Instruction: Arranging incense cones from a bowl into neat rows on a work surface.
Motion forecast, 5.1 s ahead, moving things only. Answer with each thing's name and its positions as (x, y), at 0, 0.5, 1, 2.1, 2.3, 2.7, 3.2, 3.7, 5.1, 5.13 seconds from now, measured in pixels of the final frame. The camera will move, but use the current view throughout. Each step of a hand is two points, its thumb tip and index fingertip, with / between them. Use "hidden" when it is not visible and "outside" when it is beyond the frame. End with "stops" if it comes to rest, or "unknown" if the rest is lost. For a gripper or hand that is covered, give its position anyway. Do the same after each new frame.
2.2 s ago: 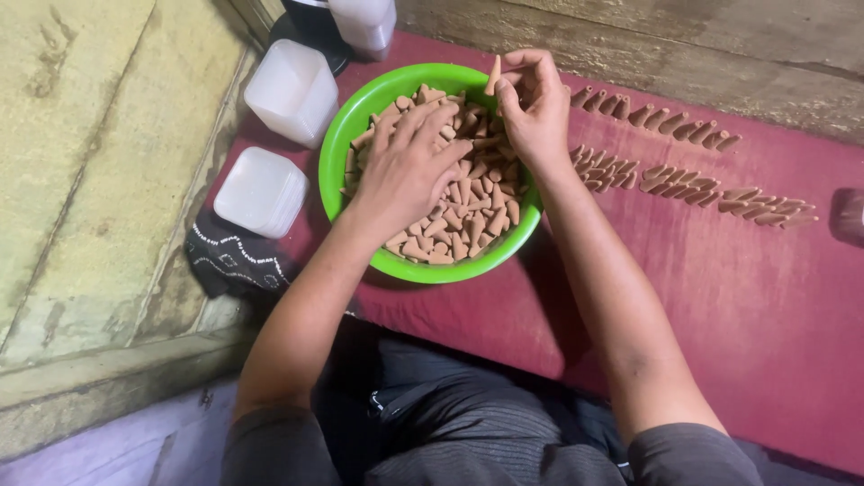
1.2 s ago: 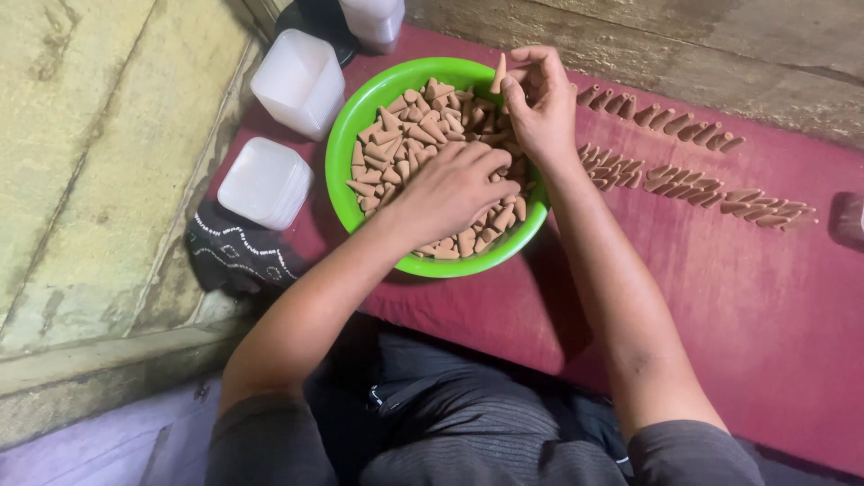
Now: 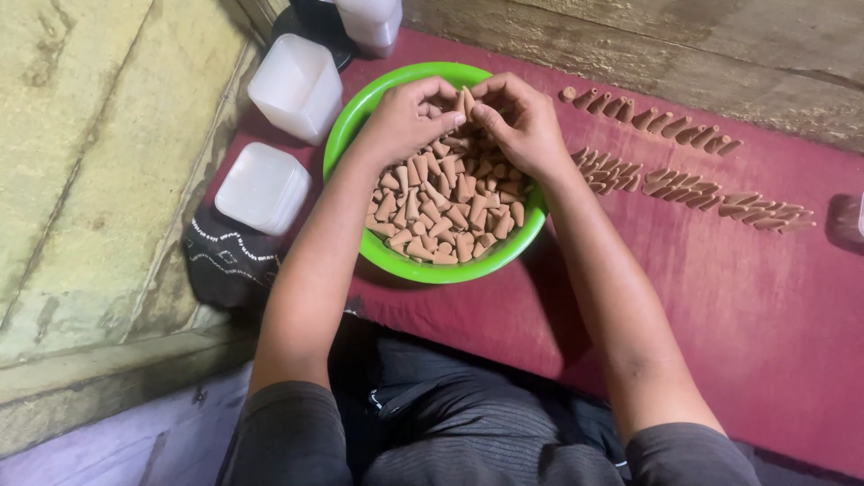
tan incense cone: (470, 104) (472, 105) (518, 160) (656, 208) (646, 196) (636, 191) stops
tan incense cone: (459, 104) (461, 103) hidden (639, 196) (633, 189) (623, 188) stops
left hand: (463, 120)/(468, 108) (465, 116)/(465, 106) (439, 148)/(437, 131) (637, 202)/(642, 195) (624, 195)/(629, 187) (617, 197)/(620, 187) (617, 198)/(626, 182) (585, 252)/(569, 249) (365, 248)/(374, 261) (365, 247)/(367, 258)
right hand: (473, 109)/(473, 96) (475, 107)/(477, 90) (516, 172)/(512, 157) (652, 214)/(658, 204) (645, 207)/(656, 198) (636, 195)/(651, 191) (630, 204)/(648, 191) (636, 224)/(644, 228) (425, 245)/(416, 210) (431, 240)/(422, 206)

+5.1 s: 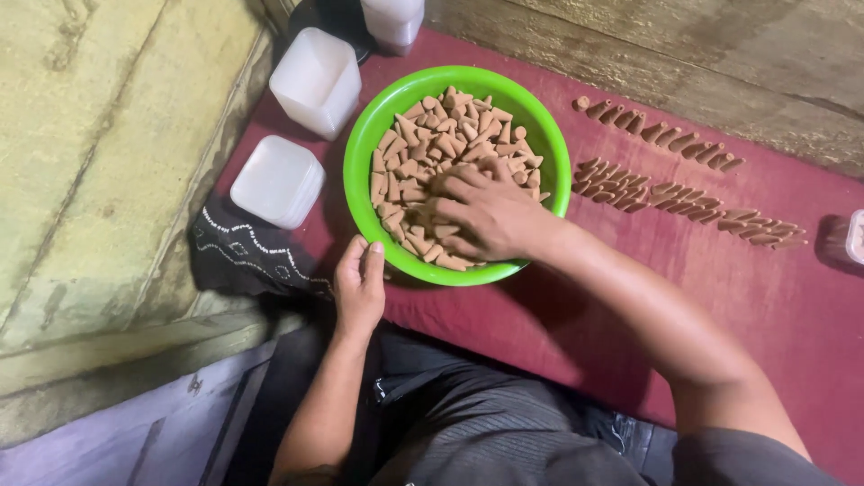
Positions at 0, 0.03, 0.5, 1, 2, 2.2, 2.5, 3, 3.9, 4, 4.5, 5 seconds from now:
tan incense cone: hidden hidden hidden hidden hidden (414, 148) (391, 140) (382, 135) (382, 135) (383, 135) (393, 137) (405, 149)
left hand: (377, 247)/(385, 260) (378, 246)/(379, 256) (410, 165)/(420, 135) (405, 178)/(415, 166) (419, 190)/(424, 174) (412, 162)/(415, 148) (398, 148)/(399, 114) (388, 144)/(391, 112) (389, 141)/(377, 110) (389, 143)/(377, 112) (389, 138)/(384, 118) (401, 145)/(403, 123)
right hand: (440, 247)/(431, 212) (446, 243)/(438, 208) (447, 156)/(448, 110) (454, 186)/(454, 168) (454, 184)/(451, 169) (451, 187)/(453, 170) (419, 242)/(412, 215) (439, 181)/(447, 164) (482, 175)/(506, 182) (473, 160)/(466, 150) (444, 146)/(432, 131) (425, 150)/(426, 135)

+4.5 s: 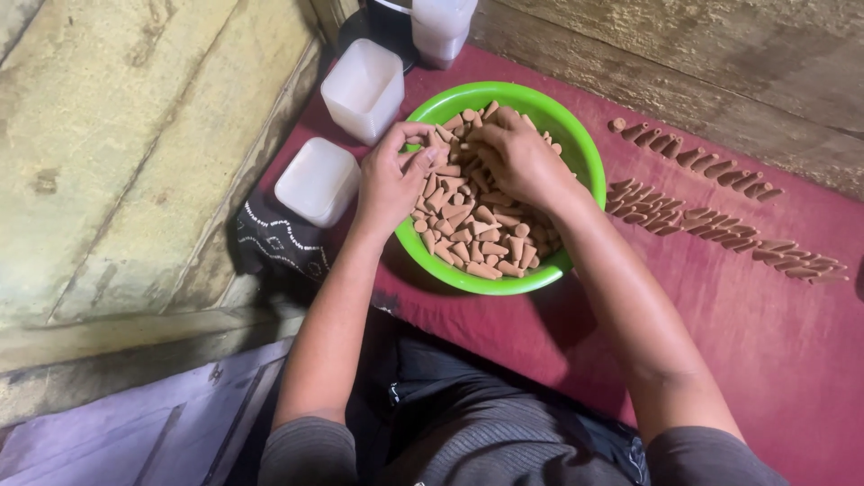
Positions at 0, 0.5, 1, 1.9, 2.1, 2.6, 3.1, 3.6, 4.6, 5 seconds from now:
tan incense cone: (437, 144) (448, 157) (429, 145) (444, 155) (443, 155) (443, 156) (428, 147) (433, 150) (439, 156) (412, 138)
left hand: (433, 145)/(430, 126) (445, 153)/(449, 131) (423, 144)/(423, 121) (442, 155)/(443, 133) (441, 154)/(442, 133) (441, 155)/(443, 134) (422, 144)/(422, 125) (425, 146)/(427, 128) (437, 159)/(441, 136) (407, 138)/(408, 119)
right hand: (483, 157)/(473, 142) (466, 159)/(468, 145) (472, 166)/(470, 161) (465, 155)/(454, 134) (464, 161)/(458, 139) (462, 161)/(456, 143) (453, 192)/(430, 190) (445, 204)/(439, 204) (461, 169)/(455, 150) (448, 175)/(436, 162)

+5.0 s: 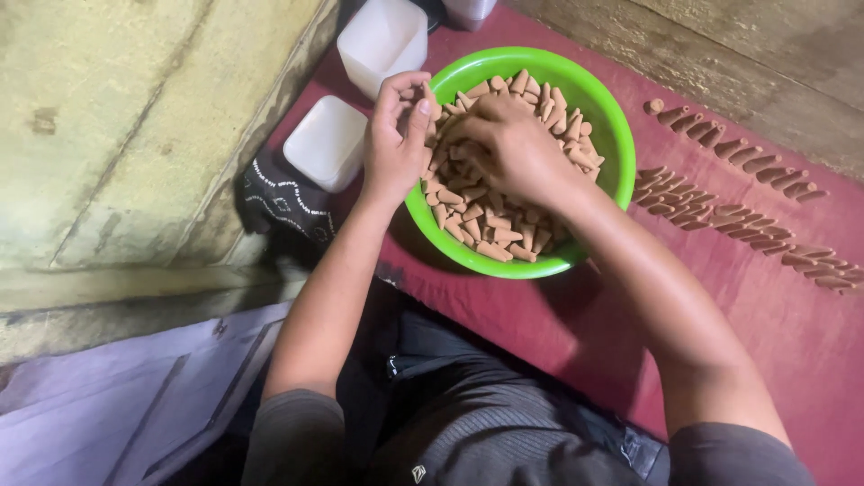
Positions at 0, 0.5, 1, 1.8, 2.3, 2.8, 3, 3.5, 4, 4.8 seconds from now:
tan incense cone: (431, 103) (432, 105) (453, 121) (461, 129) (460, 124) (555, 289) (641, 335) (720, 286) (782, 247) (774, 226)
tan incense cone: hidden hidden (482, 119) (474, 127) (485, 126) (621, 319) (653, 337) (696, 343) (766, 255) (741, 228)
left hand: (426, 102)/(427, 82) (426, 105)/(429, 82) (449, 121)/(457, 104) (459, 129)/(466, 107) (452, 125)/(459, 103) (521, 282)/(523, 267) (594, 333)/(601, 326) (631, 316)/(640, 309) (731, 243)/(733, 236) (717, 231)/(725, 223)
right hand: (465, 146)/(454, 132) (432, 162)/(431, 157) (485, 120)/(482, 120) (474, 127)/(474, 127) (479, 137)/(489, 142) (602, 324)/(605, 321) (638, 340)/(639, 321) (677, 342)/(682, 332) (744, 257)/(757, 250) (724, 239)/(740, 234)

